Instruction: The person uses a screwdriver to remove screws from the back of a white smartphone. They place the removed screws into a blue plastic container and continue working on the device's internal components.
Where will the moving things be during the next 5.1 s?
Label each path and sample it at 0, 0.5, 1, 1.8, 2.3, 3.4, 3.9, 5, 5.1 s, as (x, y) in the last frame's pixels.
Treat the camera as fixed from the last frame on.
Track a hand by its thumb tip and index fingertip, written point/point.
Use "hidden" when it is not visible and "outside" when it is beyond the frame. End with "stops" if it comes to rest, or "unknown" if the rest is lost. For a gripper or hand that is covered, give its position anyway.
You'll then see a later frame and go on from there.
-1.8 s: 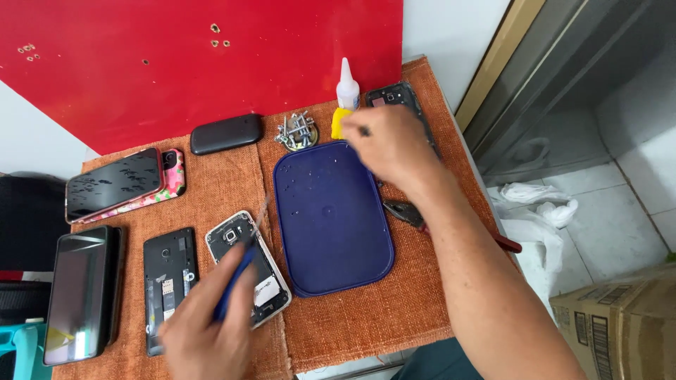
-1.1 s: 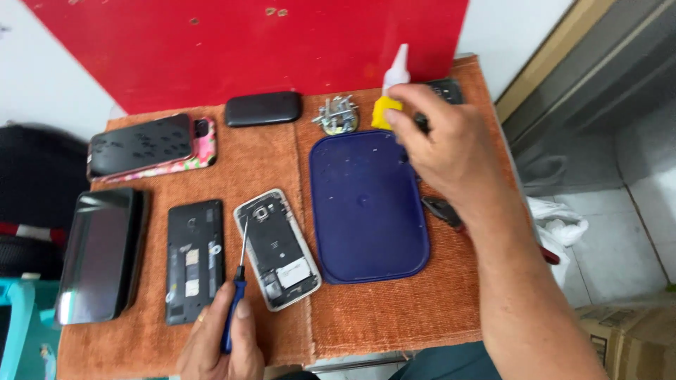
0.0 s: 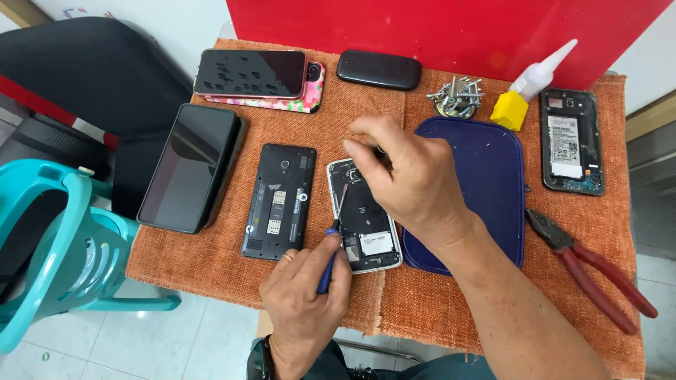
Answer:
blue-handled screwdriver: (333, 236) (335, 235) (340, 238) (336, 237) (337, 237) (327, 197) (337, 196) (357, 224) (349, 226)
black precision screwdriver: (377, 156) (374, 158) hidden hidden (353, 160) hidden hidden hidden hidden
left hand: (339, 245)/(335, 235) (341, 247)/(337, 235) (347, 246)/(335, 233) (342, 245)/(331, 237) (342, 247)/(333, 237) (331, 198)/(331, 195) (335, 193)/(321, 202) (363, 224)/(360, 220) (357, 227)/(352, 218)
right hand: (349, 141)/(355, 131) (347, 143)/(353, 136) (348, 138)/(348, 130) (334, 135)/(327, 118) (336, 147)/(317, 114) (365, 143)/(335, 107) (347, 124)/(347, 123) (362, 121)/(359, 109) (364, 133)/(349, 98)

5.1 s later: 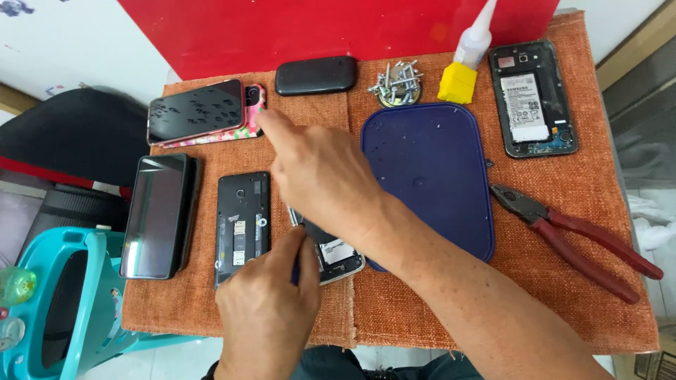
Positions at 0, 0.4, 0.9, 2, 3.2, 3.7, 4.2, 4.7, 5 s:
left hand: (307, 243)/(304, 234) (318, 250)/(306, 237) (319, 245)/(306, 239) (320, 247)/(307, 239) (315, 244)/(304, 236) (308, 249)/(302, 242) stops
right hand: (291, 150)/(261, 121) (285, 150)/(262, 127) (287, 153)/(256, 113) (277, 142)/(258, 133) (263, 135)/(257, 130) (270, 133)/(241, 108) (273, 134)/(247, 108) stops

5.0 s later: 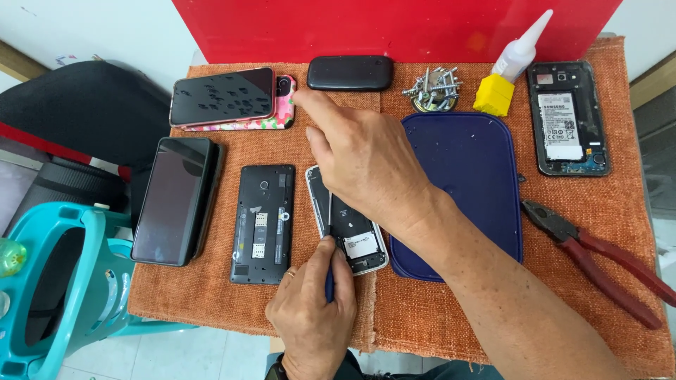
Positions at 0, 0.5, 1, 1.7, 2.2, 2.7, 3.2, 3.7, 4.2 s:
blue-handled screwdriver: (330, 243) (329, 242) (329, 243) (375, 245) (456, 176) (455, 170) (464, 164) (457, 153) (327, 248)
black precision screwdriver: hidden hidden hidden (619, 156) (511, 168) (512, 168) (515, 165) (517, 168) (549, 159)
left hand: (335, 247)/(329, 240) (336, 247)/(329, 242) (335, 250)/(328, 240) (377, 255)/(374, 241) (458, 190)/(456, 176) (457, 185)/(454, 170) (462, 173)/(468, 160) (453, 159)/(463, 145) (324, 260)/(318, 241)
right hand: (316, 126)/(296, 96) (315, 125)/(295, 97) (316, 122)/(296, 98) (619, 74)/(614, 53) (490, 152)/(471, 134) (496, 138)/(481, 131) (495, 136)/(477, 128) (501, 121)/(486, 115) (538, 101)/(519, 100)

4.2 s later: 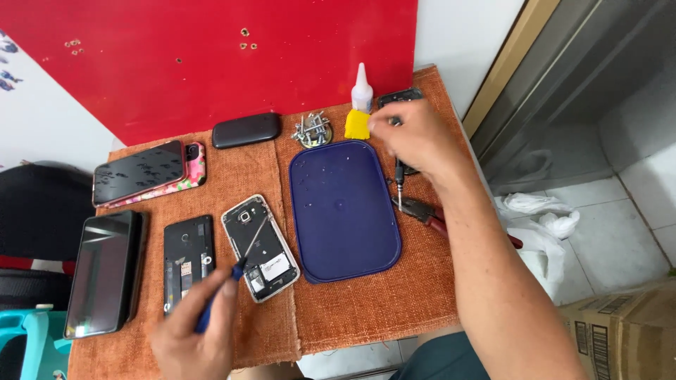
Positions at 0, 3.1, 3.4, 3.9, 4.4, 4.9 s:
blue-handled screwdriver: (236, 273) hidden (218, 290) (248, 276) (244, 278) (296, 234)
black precision screwdriver: (398, 161) (399, 103) (374, 108) (333, 168) (358, 150) (367, 179)
right hand: (372, 123)/(366, 125) (410, 81)/(411, 62) (378, 106)/(393, 71) (330, 148)/(333, 136) (360, 120)/(351, 106) (316, 177)/(311, 176)

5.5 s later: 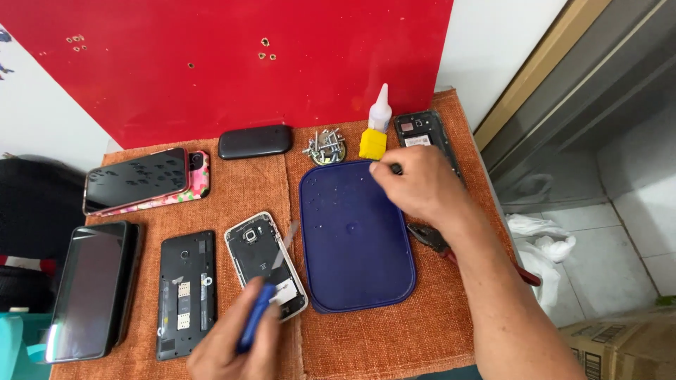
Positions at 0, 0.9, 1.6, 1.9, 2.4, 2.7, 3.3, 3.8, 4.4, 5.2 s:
blue-handled screwdriver: (269, 285) (231, 323) (242, 322) (243, 321) (258, 323) stops
black precision screwdriver: (405, 190) (254, 196) (251, 213) (251, 212) (238, 209) (233, 209) (235, 213) (237, 217) hidden hidden
left hand: (277, 304)/(257, 279) (239, 337)/(225, 324) (248, 336)/(235, 323) (248, 335)/(236, 322) (258, 337)/(255, 319) (259, 335)/(251, 319) (255, 338)/(251, 321) (254, 338)/(250, 320) (253, 337)/(249, 320) (254, 330)/(247, 312)
right hand: (372, 164)/(385, 184) (234, 146)/(234, 128) (225, 191)/(225, 187) (225, 191)/(227, 189) (219, 207)/(231, 203) (228, 200)/(226, 200) (231, 214)/(197, 200) (237, 213)/(203, 197) (241, 216)/(200, 193) (241, 202)/(212, 187)

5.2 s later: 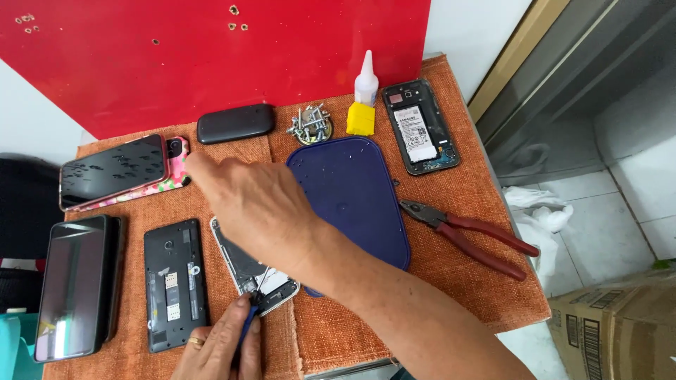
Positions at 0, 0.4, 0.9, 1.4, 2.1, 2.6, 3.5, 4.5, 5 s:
right hand: (225, 183)/(193, 168) (233, 194)/(193, 172) (219, 188)/(196, 166) (230, 193)/(188, 169) (226, 189)/(192, 169) (233, 191)/(191, 167) (228, 193)/(189, 175) (220, 192)/(187, 159) (229, 197)/(181, 149)

